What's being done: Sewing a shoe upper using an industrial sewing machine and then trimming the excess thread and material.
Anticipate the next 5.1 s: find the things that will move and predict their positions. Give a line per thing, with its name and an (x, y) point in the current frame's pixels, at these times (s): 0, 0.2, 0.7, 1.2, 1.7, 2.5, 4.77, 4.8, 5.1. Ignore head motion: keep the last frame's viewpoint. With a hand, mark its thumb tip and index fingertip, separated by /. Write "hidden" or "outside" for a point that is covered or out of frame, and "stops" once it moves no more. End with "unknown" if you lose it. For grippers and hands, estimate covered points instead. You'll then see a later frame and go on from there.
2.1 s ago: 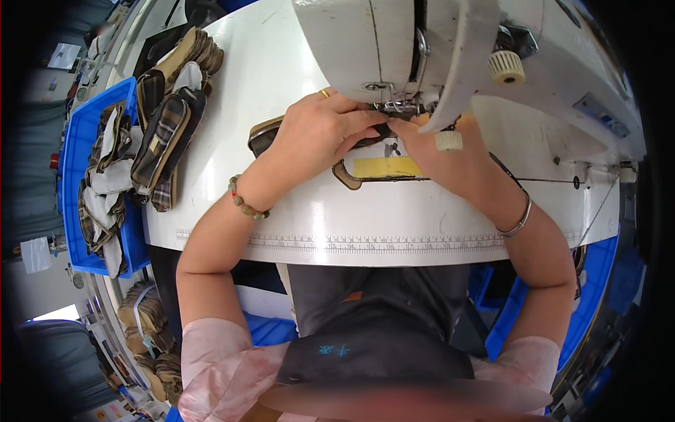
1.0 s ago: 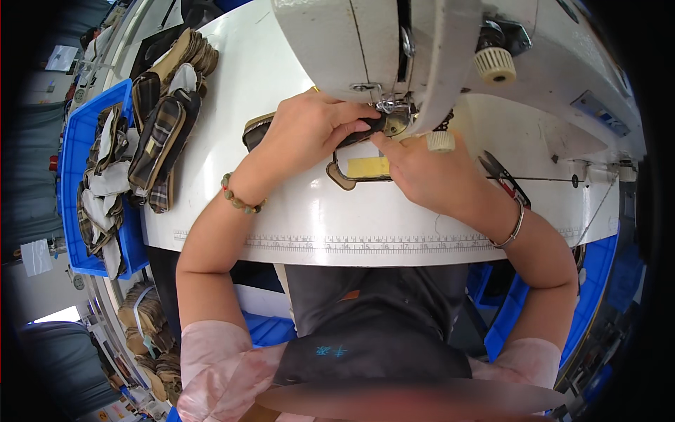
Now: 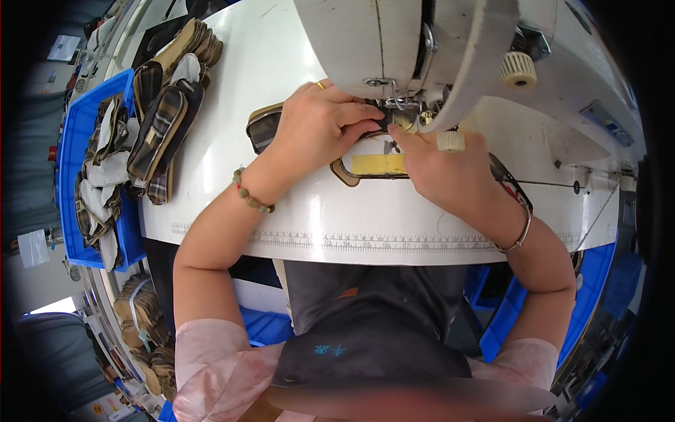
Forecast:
plaid zippered fabric piece (shoe upper) with tan trim: (270, 124) (271, 124) (269, 124) (268, 128) (334, 173) (332, 172) (340, 172) stops
left hand: (370, 129)/(373, 118) (372, 128)/(374, 117) (369, 119)/(373, 107) (370, 114)/(371, 103) (373, 114)/(369, 107) (377, 110)/(365, 104) stops

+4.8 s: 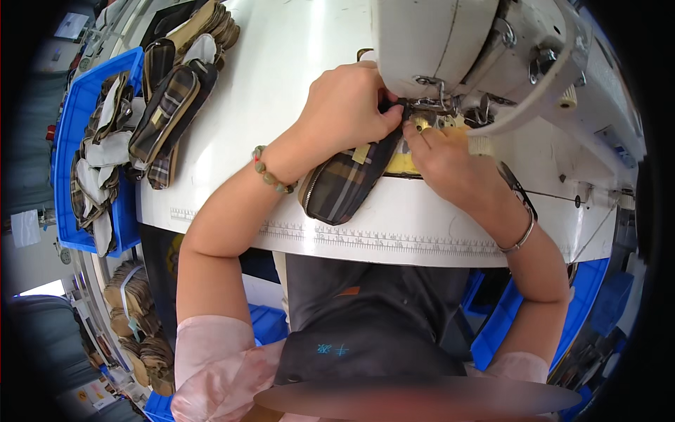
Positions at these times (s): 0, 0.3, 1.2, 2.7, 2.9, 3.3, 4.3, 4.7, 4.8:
plaid zippered fabric piece (shoe upper) with tan trim: (353, 169) (356, 171) (370, 172) (302, 114) (323, 131) (351, 141) (359, 123) (364, 120) (365, 118)
left hand: (395, 110)/(385, 102) (394, 111)/(383, 101) (391, 123)/(377, 102) (325, 145)/(346, 136) (332, 181)/(355, 175) (349, 205)/(367, 203) (374, 197)/(371, 155) (370, 192)/(374, 155) (369, 184)/(384, 145)
right hand: (429, 149)/(416, 128) (428, 151)/(413, 124) (419, 175)/(410, 149) (417, 164)/(411, 153) (422, 159)/(420, 153) (401, 166)/(393, 150) (407, 186)/(413, 182) (407, 185)/(394, 163) (406, 183)/(392, 162)

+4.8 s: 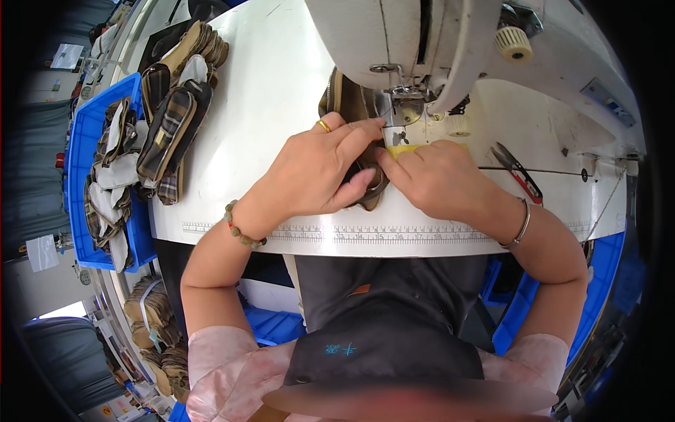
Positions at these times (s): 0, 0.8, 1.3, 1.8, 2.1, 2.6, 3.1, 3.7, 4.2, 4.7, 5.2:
plaid zippered fabric piece (shoe upper) with tan trim: (353, 116) (344, 165) (344, 158) (354, 134) (357, 127) (360, 125) (361, 115) (366, 112) (360, 112) (365, 113) (366, 103)
left hand: (365, 181)/(374, 140) (331, 123)/(343, 110) (363, 112)/(369, 84) (380, 78)/(389, 54) (370, 62)/(377, 38) (314, 78)/(316, 51) (375, 190)/(373, 154) (378, 172)/(396, 149) (373, 164)/(380, 155) (382, 170)/(392, 160) (383, 153)/(389, 146)
right hand: (402, 175)/(385, 156) (396, 175)/(381, 158) (397, 181)/(378, 159) (409, 156)/(399, 141) (409, 152)/(410, 150) (410, 148)/(407, 146) (418, 145)/(413, 141) (413, 176)/(416, 171) (409, 186)/(414, 183) (414, 201)/(401, 177) (412, 182)/(406, 164)

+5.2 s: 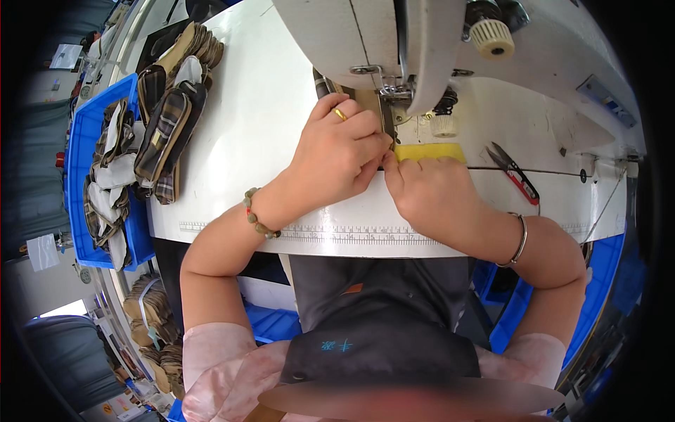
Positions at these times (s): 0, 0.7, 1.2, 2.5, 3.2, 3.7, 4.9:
plaid zippered fabric piece (shoe upper) with tan trim: (359, 102) (358, 96) (356, 95) (348, 81) (331, 62) (341, 56) (322, 65)
left hand: (375, 153)/(382, 146) (358, 147)/(375, 130) (367, 145)/(371, 134) (372, 132)/(377, 122) (374, 117)/(377, 110) (372, 105)/(380, 103) (368, 129)/(376, 120)
right hand: (405, 182)/(399, 164) (403, 169)/(391, 142) (403, 171)/(390, 144) (403, 161)/(389, 134) (403, 128)/(398, 119) (408, 125)/(398, 113) (418, 140)/(398, 121)

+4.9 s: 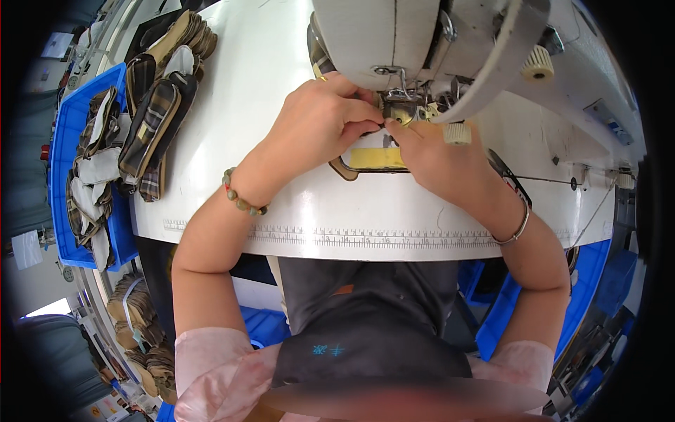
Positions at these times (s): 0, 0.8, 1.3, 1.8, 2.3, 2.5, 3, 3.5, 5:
plaid zippered fabric piece (shoe upper) with tan trim: (325, 61) (319, 61) (318, 62) (308, 49) (318, 60) (323, 62) (325, 61) (330, 59) (315, 68)
left hand: (368, 129)/(377, 121) (367, 124)/(378, 115) (353, 126)/(373, 111) (355, 114)/(369, 108) (355, 114)/(370, 109) (353, 118)/(367, 113) (355, 130)/(359, 130) (355, 121)/(364, 119) (358, 127)/(369, 119)
right hand: (417, 143)/(398, 123) (416, 136)/(400, 117) (414, 135)/(403, 117) (403, 124)/(393, 113) (401, 120)/(399, 120) (401, 125)/(394, 113) (404, 135)/(396, 121) (403, 123)/(396, 117) (415, 133)/(396, 109)

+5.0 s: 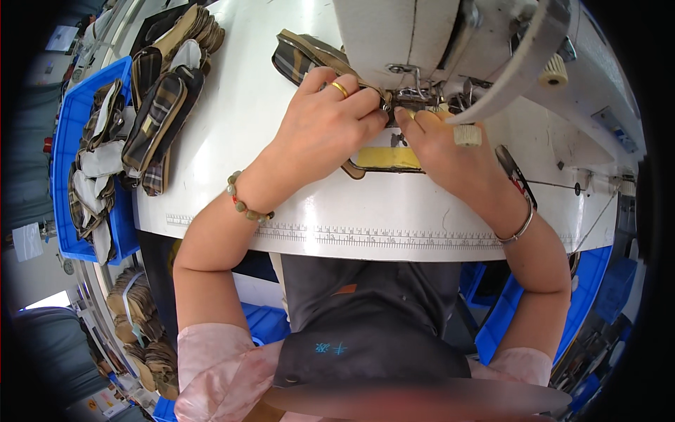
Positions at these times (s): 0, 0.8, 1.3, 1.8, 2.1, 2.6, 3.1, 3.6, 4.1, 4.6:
plaid zippered fabric piece (shoe upper) with tan trim: (322, 65) (308, 76) (320, 88) (315, 96) (316, 99) (298, 91) (288, 96) (282, 90) (291, 105) (332, 203)
left hand: (363, 126)/(375, 118) (354, 126)/(373, 112) (365, 131)/(379, 120) (372, 137)/(381, 124) (374, 136)/(381, 122) (361, 123)/(376, 109) (363, 123)/(379, 115) (368, 114)/(384, 102) (357, 128)/(376, 117) (374, 244)/(392, 244)
right hand: (421, 133)/(402, 109) (420, 147)/(405, 127) (417, 141)/(421, 140) (420, 145)/(423, 146) (418, 146)/(424, 146) (427, 137)/(432, 139) (423, 142)/(424, 142) (419, 143)/(420, 144) (423, 137)/(424, 136) (394, 220)/(392, 208)

